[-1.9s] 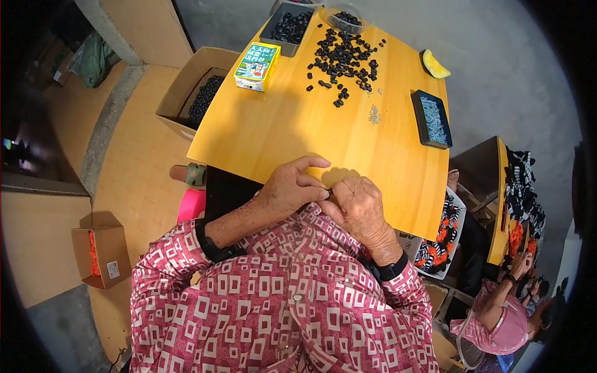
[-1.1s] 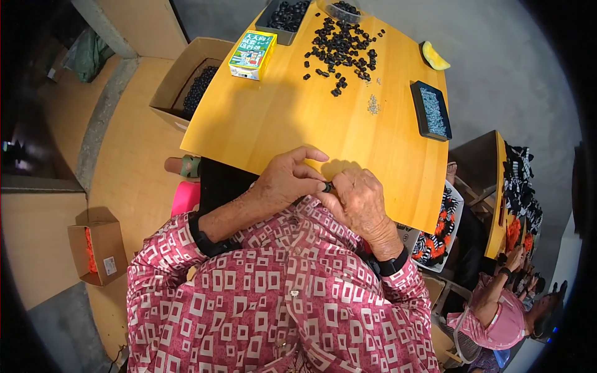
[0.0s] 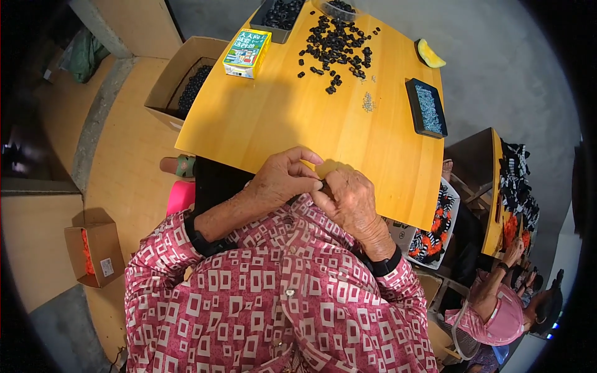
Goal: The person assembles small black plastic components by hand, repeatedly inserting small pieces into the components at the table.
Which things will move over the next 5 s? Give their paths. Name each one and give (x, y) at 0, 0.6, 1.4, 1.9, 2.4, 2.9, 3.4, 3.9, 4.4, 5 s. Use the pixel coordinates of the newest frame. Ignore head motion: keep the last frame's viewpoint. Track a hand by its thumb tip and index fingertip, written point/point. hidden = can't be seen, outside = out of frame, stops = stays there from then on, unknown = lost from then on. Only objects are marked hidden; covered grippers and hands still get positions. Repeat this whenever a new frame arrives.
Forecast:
small black plastic cord-lock assembly: (324, 185) (309, 188) (316, 179) (319, 183) (323, 186) (316, 200) (317, 202) (317, 198) (315, 194) (319, 190)
left hand: (315, 187)/(320, 165) (305, 188)/(308, 171) (312, 183)/(314, 154) (314, 187)/(316, 160) (312, 191)/(316, 182) (309, 207)/(306, 202) (308, 211)/(308, 202) (310, 204)/(310, 199) (309, 199)/(313, 195) (309, 195)/(315, 188)
right hand: (317, 188)/(325, 173) (305, 199)/(318, 185) (310, 192)/(324, 170) (309, 194)/(322, 181) (317, 190)/(334, 190) (308, 205)/(326, 202) (306, 209)/(324, 203) (310, 206)/(325, 196) (321, 201)/(319, 189) (327, 193)/(325, 186)

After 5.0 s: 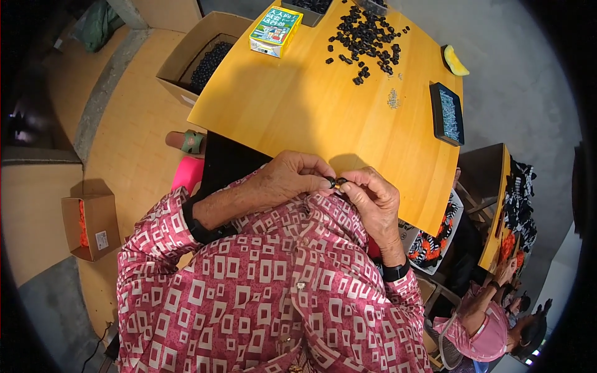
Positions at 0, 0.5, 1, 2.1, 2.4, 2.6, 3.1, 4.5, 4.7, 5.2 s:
small black plastic cord-lock assembly: (335, 182) (334, 182) (332, 182) (332, 177) (334, 170) (334, 170) (334, 175) (333, 182) stops
left hand: (325, 186)/(331, 179) (326, 186)/(332, 179) (326, 186)/(330, 182) (326, 177)/(333, 174) (328, 172)/(333, 168) (329, 171)/(333, 168) (330, 173)/(334, 174) (326, 183)/(325, 189) stops
right hand: (343, 186)/(343, 179) (343, 187)/(342, 179) (340, 187)/(340, 177) (330, 187)/(332, 163) (332, 184)/(340, 158) (330, 183)/(340, 158) (329, 185)/(340, 162) (321, 191)/(335, 176) (323, 189)/(338, 177) (322, 190)/(332, 164)

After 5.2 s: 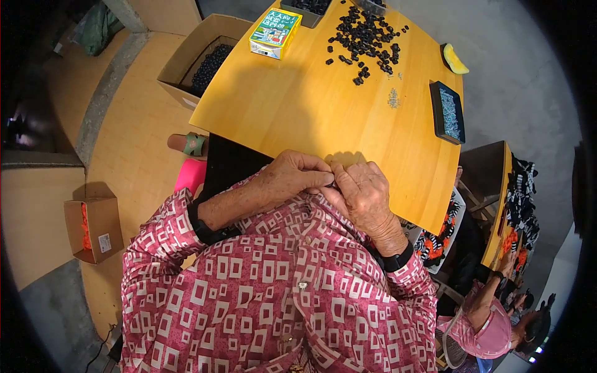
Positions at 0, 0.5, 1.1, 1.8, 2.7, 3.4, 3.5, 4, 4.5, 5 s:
small black plastic cord-lock assembly: (334, 180) (333, 183) (332, 183) (326, 189) hidden hidden (327, 184) (334, 179) (320, 167) (319, 166)
left hand: (328, 180)/(330, 182) (328, 180)/(328, 185) (325, 187)/(323, 189) (320, 192)/(321, 192) (323, 186)/(327, 184) (323, 184)/(326, 184) (321, 181)/(323, 179) (322, 178)/(321, 171) (314, 172)/(317, 170) (313, 169)/(316, 169)
right hand: (325, 189)/(334, 163) (324, 190)/(338, 179) (325, 186)/(341, 183) (319, 192)/(333, 188) (319, 192)/(336, 186) (320, 192)/(336, 182) (320, 193)/(335, 183) (326, 185)/(343, 177) (345, 212)/(351, 202) (347, 216)/(345, 210)

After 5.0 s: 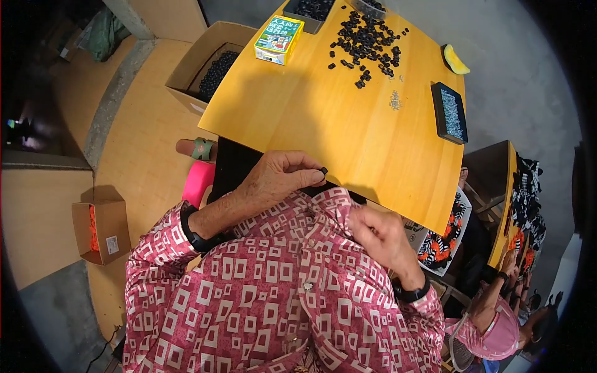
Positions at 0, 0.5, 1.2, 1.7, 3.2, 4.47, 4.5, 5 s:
small black plastic cord-lock assembly: (324, 172) (327, 171) (340, 185) (339, 189) hidden (331, 197) (332, 196) (328, 180)
left hand: (318, 175)/(322, 175) (321, 175)/(326, 172) (337, 190)/(340, 192) (335, 194)/(336, 194) (325, 197)/(322, 199) (325, 202)/(324, 200) (325, 202)/(324, 200) (321, 185)/(324, 182)
right hand: (352, 222)/(350, 216) (362, 204)/(363, 197) (340, 203)/(350, 179) (353, 191)/(351, 173) (332, 207)/(340, 190) (327, 209)/(342, 206) (327, 209)/(342, 206) (347, 206)/(355, 199)

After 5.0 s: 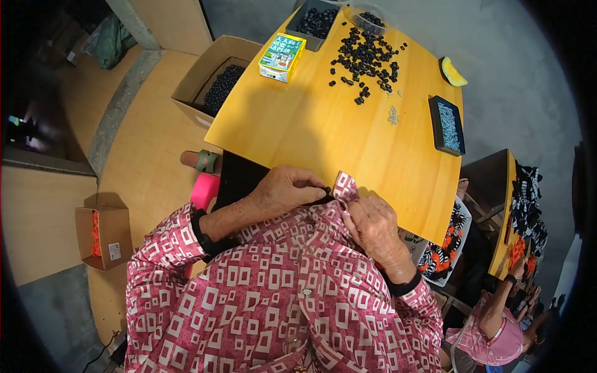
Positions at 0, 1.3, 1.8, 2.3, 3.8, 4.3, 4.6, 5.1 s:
small black plastic cord-lock assembly: (327, 191) (313, 149) (301, 140) (321, 140) (370, 160) (376, 164) (366, 151) hidden
left hand: (321, 196)/(324, 193) (305, 148)/(313, 142) (294, 147)/(300, 137) (318, 146)/(321, 135) (362, 156)/(362, 165) (368, 158)/(369, 163) (359, 155)/(359, 154) (214, 62)/(208, 56)
right hand: (346, 216)/(353, 209) (512, 315)/(522, 317) unknown

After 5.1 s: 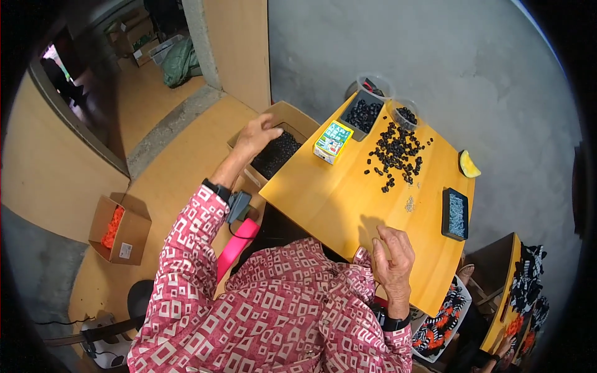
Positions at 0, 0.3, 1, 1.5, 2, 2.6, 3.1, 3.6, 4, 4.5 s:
small round black plastic housing: hidden hidden hidden hidden hidden (400, 157) (403, 158) (364, 210) (371, 211) (385, 204)
left hand: (278, 129)/(273, 121) (291, 166)/(291, 160) (330, 228)/(341, 193) (329, 233)/(340, 200) unknown
right hand: (376, 241)/(381, 230) (374, 243)/(377, 237) (410, 223)/(423, 203) (408, 152)/(409, 148) (403, 161)/(402, 154) (404, 159)/(404, 153) (404, 164)/(405, 158) (374, 221)/(376, 204) (435, 191)/(435, 192) (412, 195)/(415, 189)

